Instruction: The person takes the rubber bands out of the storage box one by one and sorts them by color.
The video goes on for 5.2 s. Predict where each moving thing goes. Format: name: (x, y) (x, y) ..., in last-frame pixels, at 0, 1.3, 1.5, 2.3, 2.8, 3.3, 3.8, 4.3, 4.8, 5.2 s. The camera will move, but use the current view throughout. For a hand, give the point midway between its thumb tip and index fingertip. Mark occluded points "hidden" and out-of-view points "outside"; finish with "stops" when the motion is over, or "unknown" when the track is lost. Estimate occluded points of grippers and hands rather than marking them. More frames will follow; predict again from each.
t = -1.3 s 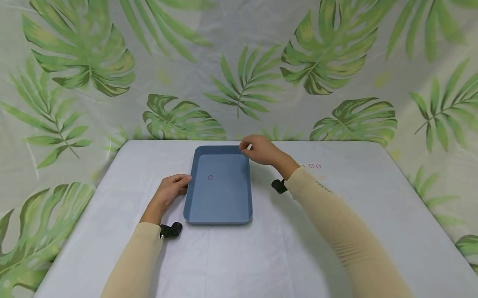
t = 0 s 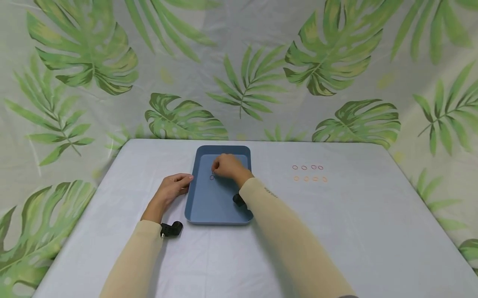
small red rubber band: (212, 177) (214, 175) (217, 172) (239, 155) (283, 153) (321, 152) (329, 162) (330, 168) stops
right hand: (217, 171) (220, 171) (221, 167) (242, 152) (285, 149) (323, 149) (335, 160) (334, 166) stops

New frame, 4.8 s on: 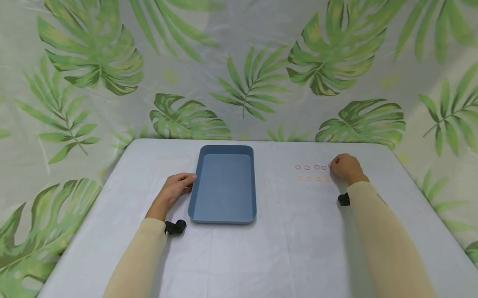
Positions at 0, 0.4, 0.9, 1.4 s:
right hand: (336, 165) (337, 166) (336, 164) (321, 162)

